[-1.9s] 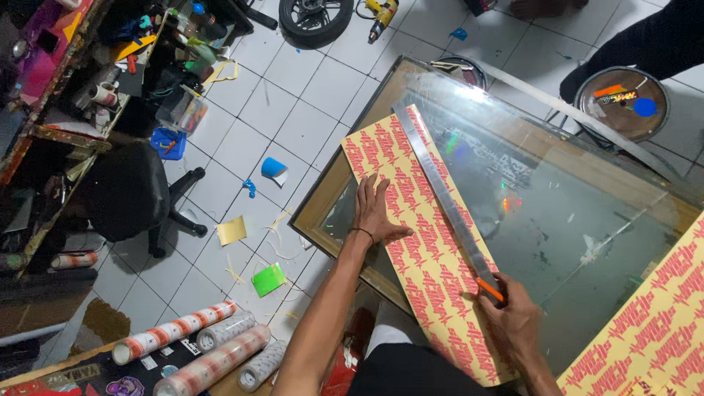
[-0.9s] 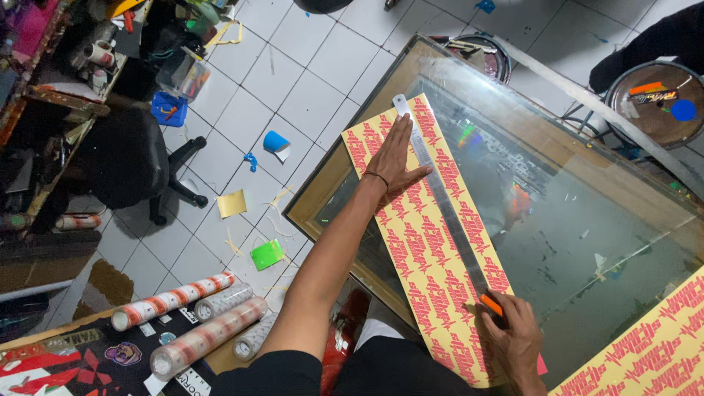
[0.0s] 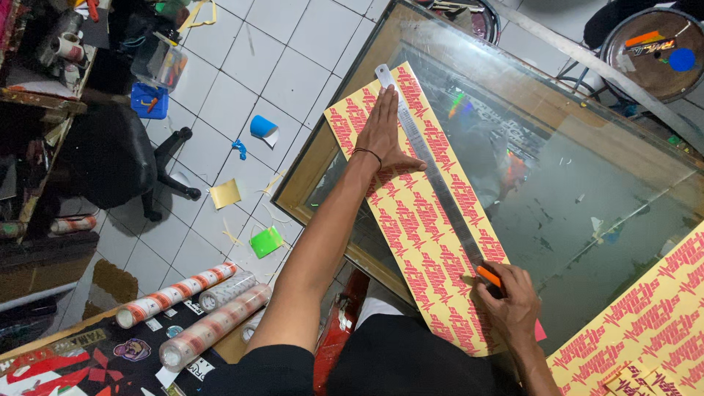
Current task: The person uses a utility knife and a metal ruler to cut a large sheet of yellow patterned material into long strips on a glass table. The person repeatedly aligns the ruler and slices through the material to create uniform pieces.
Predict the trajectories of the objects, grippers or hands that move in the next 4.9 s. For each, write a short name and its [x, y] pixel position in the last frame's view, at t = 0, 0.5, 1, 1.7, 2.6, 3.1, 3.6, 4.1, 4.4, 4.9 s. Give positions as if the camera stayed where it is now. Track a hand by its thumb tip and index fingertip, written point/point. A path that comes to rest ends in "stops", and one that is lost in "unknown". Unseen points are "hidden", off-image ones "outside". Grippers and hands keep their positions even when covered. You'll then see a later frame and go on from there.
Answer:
orange utility knife: [489, 276] [497, 247] [401, 72] [424, 138] [456, 194] [447, 168] [440, 148] [437, 147] [438, 147] [443, 163]
metal ruler: [432, 172] [432, 170] [446, 193] [443, 195] [443, 195] [440, 181] [437, 178] [436, 175] [437, 178] [437, 181]
left hand: [426, 168]/[396, 92] [427, 169]/[396, 92] [416, 149]/[400, 91] [421, 164]/[395, 90] [429, 178]/[417, 132] [431, 224]/[431, 167] [450, 226]/[443, 181] [469, 258]/[443, 186] [467, 256]/[446, 183] [462, 229]/[447, 183]
right hand: [480, 283]/[487, 264] [491, 251]/[495, 242] [410, 84]/[403, 81] [435, 160]/[431, 147] [465, 213]/[462, 209] [454, 179]/[452, 186] [446, 153]/[449, 163] [448, 159]/[447, 163] [440, 155]/[451, 168] [445, 180]/[449, 173]

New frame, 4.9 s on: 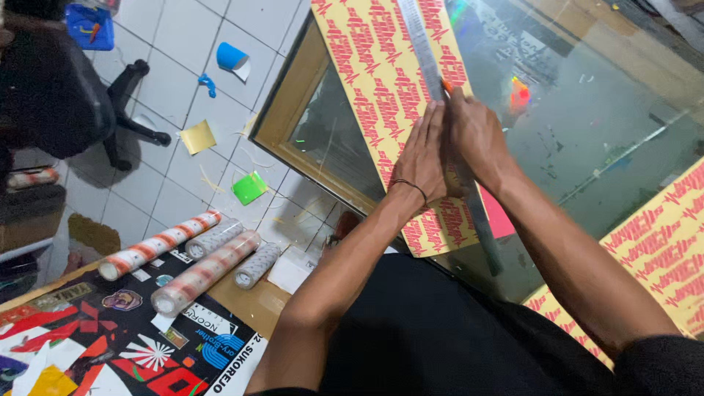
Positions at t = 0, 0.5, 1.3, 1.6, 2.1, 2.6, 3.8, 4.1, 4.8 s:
orange utility knife: [448, 87] [502, 259] [557, 237] [475, 238] [481, 212] [477, 199] stops
metal ruler: [440, 110] [448, 128] [453, 140] [437, 128] [424, 112] [420, 107] [419, 97] stops
yellow sheet with red print: [405, 108] [405, 108] [405, 108] [397, 128] [405, 146] [421, 134] stops
left hand: [465, 164]/[452, 112] [466, 189]/[448, 117] [475, 210]/[460, 134] [451, 185]/[440, 149] [438, 191]/[419, 141] [410, 65]/[372, 1] [414, 82]/outside [416, 92]/outside [417, 93]/outside
right hand: [449, 108]/[454, 100] [516, 301]/[509, 258] [557, 246]/[563, 228] [464, 257]/[478, 235] [469, 223]/[483, 213] [463, 216]/[479, 201] stops

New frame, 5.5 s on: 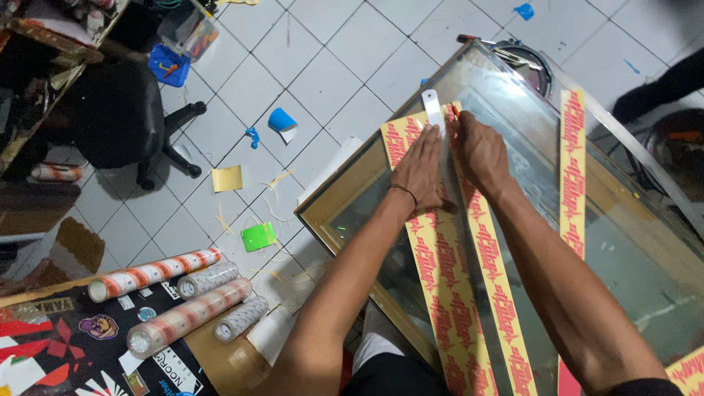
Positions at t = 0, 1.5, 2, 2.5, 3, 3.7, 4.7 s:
orange utility knife: [456, 112] [478, 249] [477, 237] [462, 196] [463, 192] [473, 246] [525, 333]
metal ruler: [468, 251] [461, 244] [463, 226] [457, 217] [460, 229] [459, 231] [464, 239]
left hand: [458, 211]/[444, 136] [457, 217]/[458, 136] [449, 277]/[467, 220] [478, 304]/[458, 225] [483, 327]/[467, 243] [468, 296]/[463, 242] [482, 311]/[487, 249]
right hand: [465, 128]/[458, 119] [477, 269]/[478, 254] [485, 249]/[473, 243] [469, 204]/[464, 209] [467, 206]/[466, 205] [477, 270]/[474, 253] [504, 338]/[531, 330]

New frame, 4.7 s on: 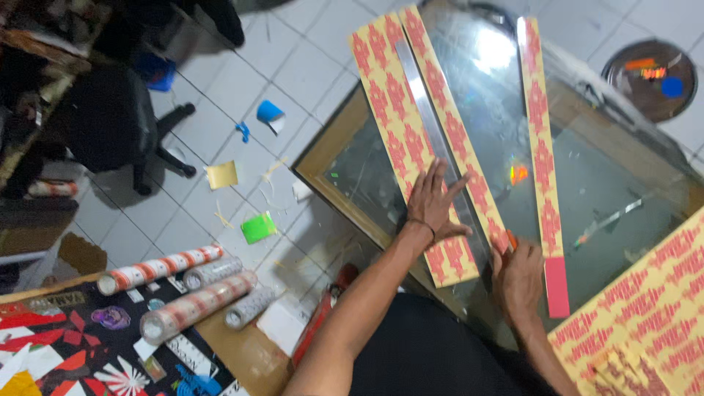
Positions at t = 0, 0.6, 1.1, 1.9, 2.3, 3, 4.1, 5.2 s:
orange utility knife: [512, 241] [565, 260] [495, 292] [482, 255] [485, 258] [488, 269] [496, 270] [511, 247]
metal ruler: [449, 171] [454, 200] [457, 187] [438, 165] [438, 162] [443, 170] stops
yellow sheet with red print: [412, 152] [412, 152] [435, 193] [441, 199] [451, 200] stops
yellow printed strip: [456, 132] [505, 161] [524, 169] stops
left hand: [473, 236]/[470, 174] [474, 246]/[461, 180] [437, 207]/[413, 167] [319, 166]/[289, 166] [448, 217]/[436, 185] [431, 129]/[414, 96] [437, 146]/[414, 97] [441, 164]/[414, 92]
right hand: [494, 250]/[516, 238] [549, 273]/[564, 264] [490, 304]/[504, 290] [474, 265]/[485, 254] [477, 266]/[486, 248] [485, 276]/[492, 259] [487, 276]/[493, 258] [501, 244]/[501, 237]

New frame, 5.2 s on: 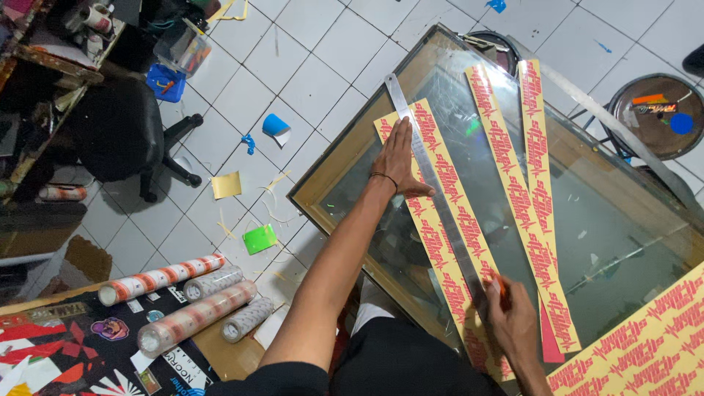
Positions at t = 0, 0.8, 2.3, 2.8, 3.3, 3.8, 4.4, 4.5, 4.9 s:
orange utility knife: [503, 290] [413, 110] [453, 208] [435, 165] [433, 167] [433, 168] [477, 287] [489, 321] [518, 327]
metal ruler: [439, 198] [437, 197] [440, 198] [435, 193] [435, 198] [437, 204] [440, 214] [439, 211] [435, 202]
left hand: [436, 196]/[410, 122] [408, 158]/[406, 117] [438, 252]/[437, 190] [462, 259]/[436, 191] [464, 279]/[442, 213] [471, 282]/[441, 215] [462, 282]/[441, 213] [463, 283]/[440, 215] [461, 286]/[447, 218]
right hand: [493, 288]/[494, 278] [417, 125]/[418, 118] [458, 222]/[455, 222] [438, 174]/[443, 181] [439, 176]/[446, 186] [440, 181]/[440, 173] [477, 312]/[479, 287] [495, 347]/[491, 317] [515, 339]/[520, 326]

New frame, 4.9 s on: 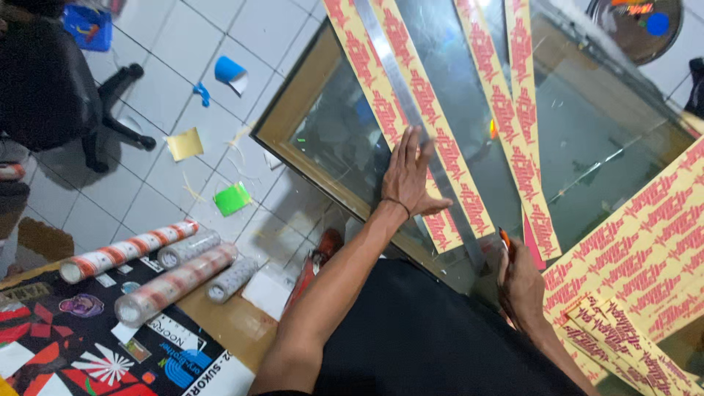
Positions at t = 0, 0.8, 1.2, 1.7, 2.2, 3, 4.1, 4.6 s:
orange utility knife: [506, 241] [572, 235] [496, 253] [470, 225] [475, 224] [473, 225] [473, 227] [427, 54]
metal ruler: [417, 123] [434, 151] [441, 147] [415, 124] [416, 125] [414, 126] [413, 126] [417, 138]
yellow sheet with red print: [391, 119] [391, 119] [391, 119] [433, 150] [429, 136] stops
yellow printed strip: [433, 116] [502, 120] [499, 127] stops
left hand: [448, 209]/[431, 138] [469, 231]/[455, 160] [429, 160]/[410, 123] [426, 165]/[409, 126] [399, 88]/[377, 38] [399, 98]/[376, 41] [408, 126]/[377, 42] [405, 123]/[377, 39]
right hand: [504, 253]/[508, 240] [552, 245]/[571, 230] [489, 267]/[502, 245] [465, 245]/[474, 222] [464, 243]/[473, 223] [462, 244]/[472, 223] [461, 245]/[470, 224] [431, 74]/[431, 52]

